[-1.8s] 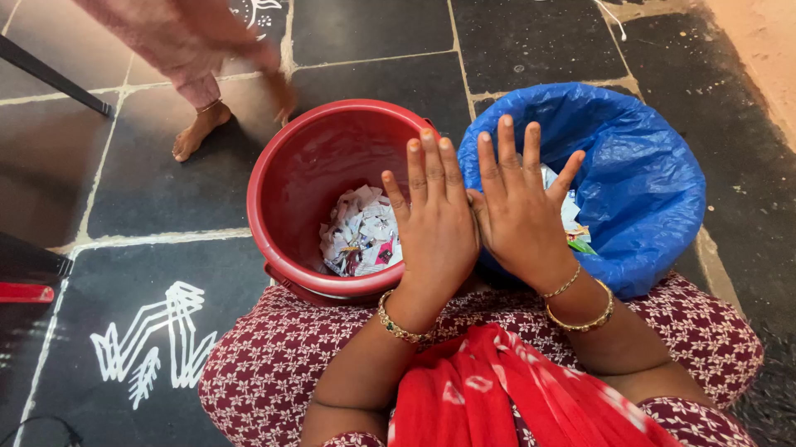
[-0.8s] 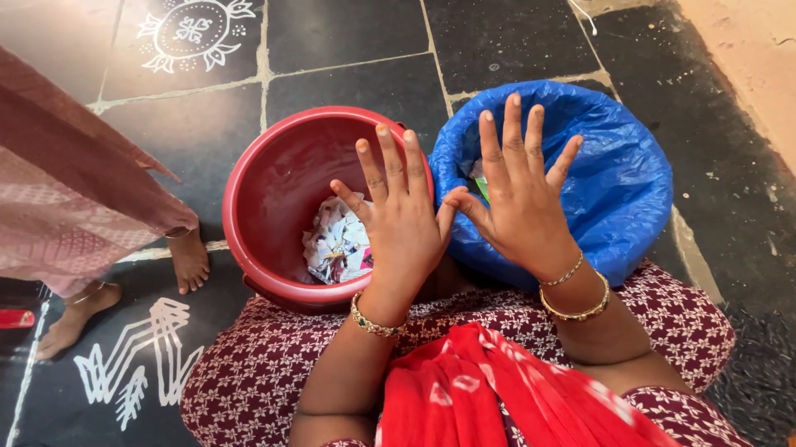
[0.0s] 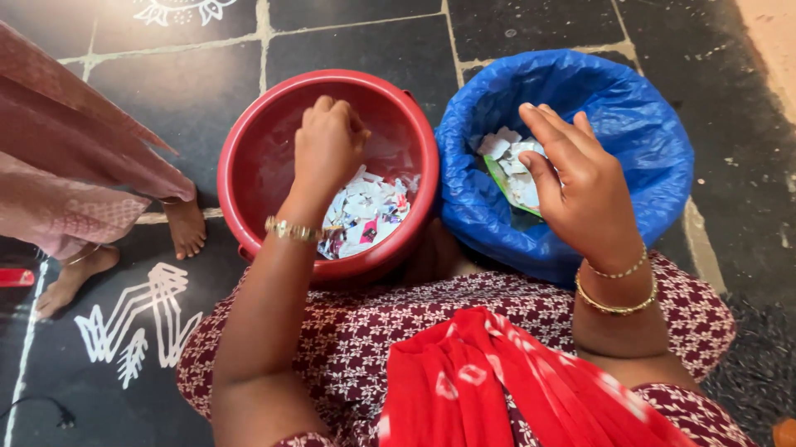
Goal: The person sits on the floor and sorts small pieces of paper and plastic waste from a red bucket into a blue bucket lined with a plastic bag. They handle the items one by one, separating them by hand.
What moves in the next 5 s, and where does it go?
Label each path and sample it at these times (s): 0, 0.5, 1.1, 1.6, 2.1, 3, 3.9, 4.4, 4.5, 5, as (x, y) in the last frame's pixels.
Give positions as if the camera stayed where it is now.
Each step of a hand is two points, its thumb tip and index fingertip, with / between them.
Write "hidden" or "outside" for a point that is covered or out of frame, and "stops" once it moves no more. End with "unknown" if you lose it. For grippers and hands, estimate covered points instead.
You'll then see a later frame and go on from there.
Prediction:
folded white paper scrap: hidden hidden hidden (404, 119) (431, 114) (490, 140) hidden hidden hidden hidden
left hand: (363, 136)/(353, 129) (351, 196)/(347, 183) (357, 182)/(355, 167) (389, 123)/(391, 107) (414, 112)/(421, 95) (391, 84)/(392, 75) (355, 157)/(352, 153) (361, 192)/(357, 188) (363, 198)/(359, 196) (373, 221)/(369, 218)
right hand: (523, 155)/(525, 110) (499, 179)/(484, 138) (483, 187)/(481, 137) (499, 152)/(504, 98) (482, 120)/(478, 89) (466, 154)/(454, 129) (431, 243)/(405, 205) (492, 253)/(510, 232) (493, 257)/(511, 234) (427, 211)/(420, 173)

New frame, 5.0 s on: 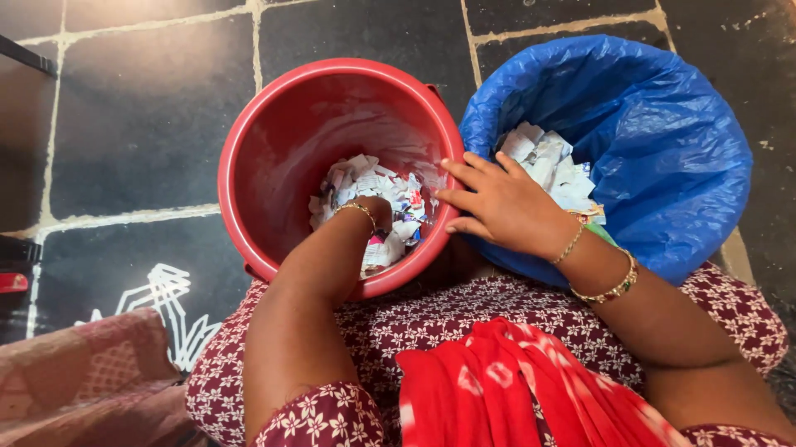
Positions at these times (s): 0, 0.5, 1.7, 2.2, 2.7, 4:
narrow white paper strip: hidden hidden (445, 132) (457, 146) (513, 128) hidden
left hand: (384, 228)/(380, 224) (400, 225)/(389, 217) (428, 155)/(439, 139) (438, 162)/(454, 148) (419, 146)/(423, 146) (401, 195)/(410, 188)
right hand: (449, 229)/(439, 188) (452, 235)/(441, 202) (525, 154)/(507, 130) (512, 170)/(465, 143) (530, 148)/(516, 121) (482, 230)/(436, 229)

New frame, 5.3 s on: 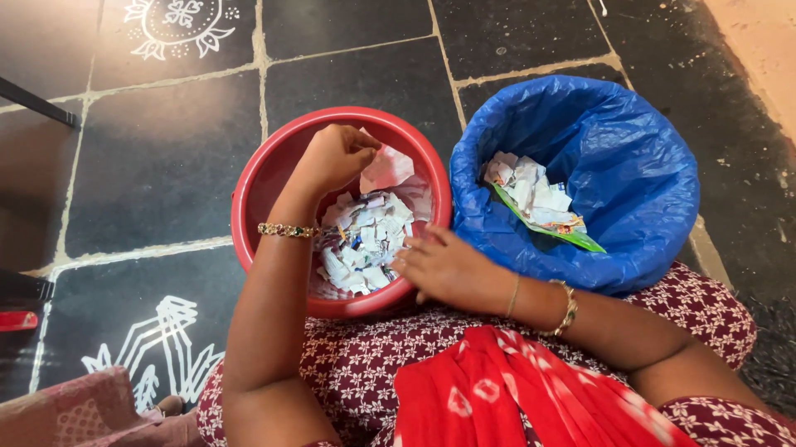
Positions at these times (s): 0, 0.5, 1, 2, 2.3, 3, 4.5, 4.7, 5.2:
white and pink wrapper piece: (386, 168) (394, 162) (428, 184) (555, 100) (598, 192) hidden hidden hidden hidden
small white paper slip: hidden hidden hidden hidden hidden hidden (452, 153) (507, 131) hidden
left hand: (367, 156)/(374, 145) (376, 147)/(383, 138) (408, 167)/(420, 161) (414, 168)/(432, 155) (389, 186)/(398, 177) (423, 268)/(426, 251) (416, 177)/(426, 162) (406, 172)/(417, 160) (361, 182)/(363, 171)
right hand: (416, 294)/(397, 265) (413, 302)/(397, 269) (463, 216)/(458, 208) (522, 160)/(515, 140) (448, 248)/(432, 239) (451, 253)/(443, 247) (469, 149)/(470, 141) (514, 127)/(514, 126) (446, 231)/(435, 241)

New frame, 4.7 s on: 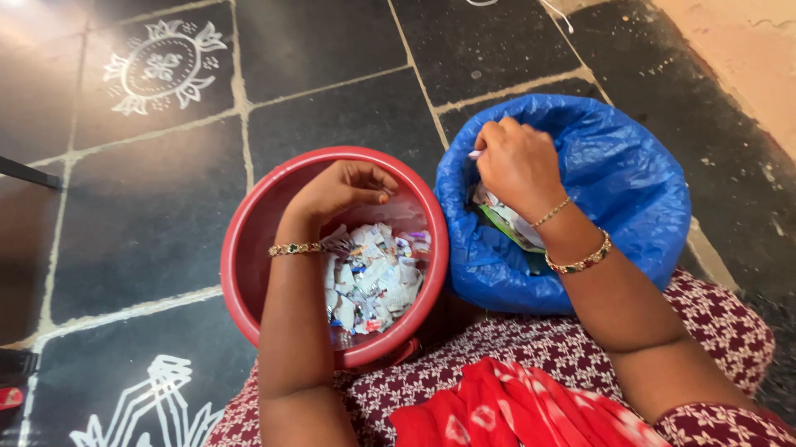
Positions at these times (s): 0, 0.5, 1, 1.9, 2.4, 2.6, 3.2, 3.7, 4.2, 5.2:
red plastic bucket: (335, 256) (328, 252) (323, 253) (320, 252) (320, 252) (320, 252) (318, 244) (314, 245) (317, 250) (311, 253)
crumpled printed paper scrap: hidden hidden hidden (380, 208) (447, 132) hidden hidden hidden hidden hidden
large white paper scrap: hidden hidden hidden hidden hidden hidden hidden hidden (352, 220) (390, 219)
left hand: (384, 203)/(393, 189) (345, 213)/(346, 202) (346, 243)/(345, 239) (353, 191)/(361, 191) (356, 177)/(363, 167) (338, 195)/(337, 194) (346, 227)/(339, 216) (348, 219)/(342, 215) (352, 186)/(351, 196) (375, 188)/(383, 195)
right hand: (481, 149)/(481, 148) (430, 256)/(420, 266) (427, 256)/(421, 267) (418, 206)/(400, 204) (443, 156)/(462, 147) (428, 187)/(429, 168) (431, 248)/(422, 258) (428, 251)/(420, 260) (424, 248)/(409, 249) (426, 198)/(408, 200)

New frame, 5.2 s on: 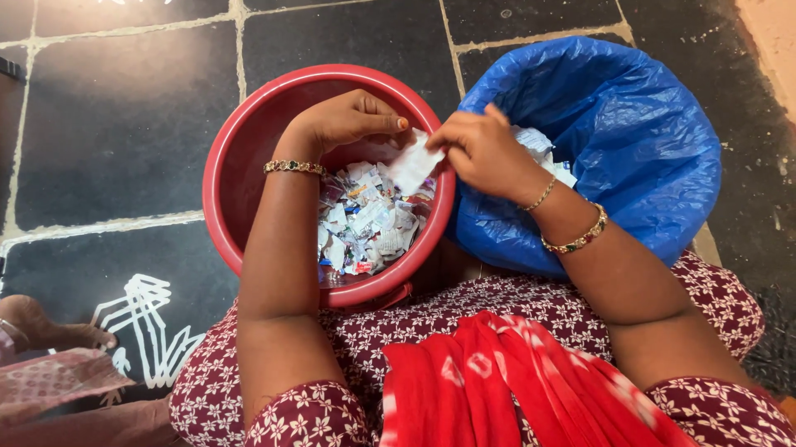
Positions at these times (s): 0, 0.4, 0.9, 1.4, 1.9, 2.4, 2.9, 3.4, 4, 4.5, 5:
large white paper scrap: (414, 163) (498, 103) hidden hidden hidden hidden hidden hidden hidden hidden hidden
orange and white wrapper scrap: hidden hidden hidden hidden hidden hidden hidden (392, 116) (420, 73) (426, 75) (435, 80)
left hand: (403, 128)/(409, 138) (417, 155)/(424, 158) (419, 162)/(427, 163) (385, 187)/(385, 177) (379, 202)/(375, 194) (375, 191)/(374, 186) (379, 171)/(376, 167) (381, 114)/(366, 113) (412, 96)/(413, 84) (420, 112)/(421, 90) (416, 119)/(428, 95)
right hand: (455, 146)/(435, 146) (531, 86)/(534, 87) (447, 210)/(437, 217) (449, 212)/(436, 219) (449, 212)/(437, 220) (450, 214)/(438, 222) (443, 211)/(431, 220) (430, 237)/(420, 230) (404, 288)/(389, 260) (493, 240)/(500, 208) (487, 180)/(495, 150)

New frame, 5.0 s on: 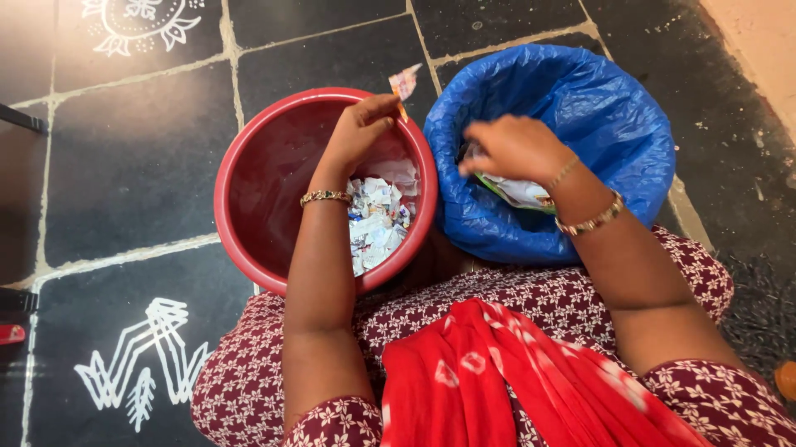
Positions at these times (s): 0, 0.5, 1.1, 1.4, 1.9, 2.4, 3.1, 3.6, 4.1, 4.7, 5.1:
orange and white wrapper scrap: (404, 84) (434, 127) (485, 104) hidden hidden hidden hidden hidden hidden hidden hidden
white scrap with blue print: hidden hidden hidden hidden hidden hidden hidden hidden (404, 172) (432, 118) (431, 122)
left hand: (390, 124)/(400, 100) (399, 150)/(421, 139) (405, 142)/(418, 135) (404, 141)/(416, 135) (377, 170)/(372, 158) (395, 193)/(395, 183) (410, 239)/(410, 231) (407, 244)/(411, 241) (400, 166)/(405, 157) (425, 121)/(423, 104) (426, 123)/(424, 106)
right hand: (464, 175)/(469, 144) (480, 125)/(452, 123) (509, 96)/(494, 98) (456, 145)/(431, 147) (454, 166)/(421, 174) (452, 171)/(420, 180) (447, 176)/(419, 185) (446, 177)/(419, 187) (450, 176)/(422, 187) (454, 112)/(452, 88) (460, 107)/(458, 94)

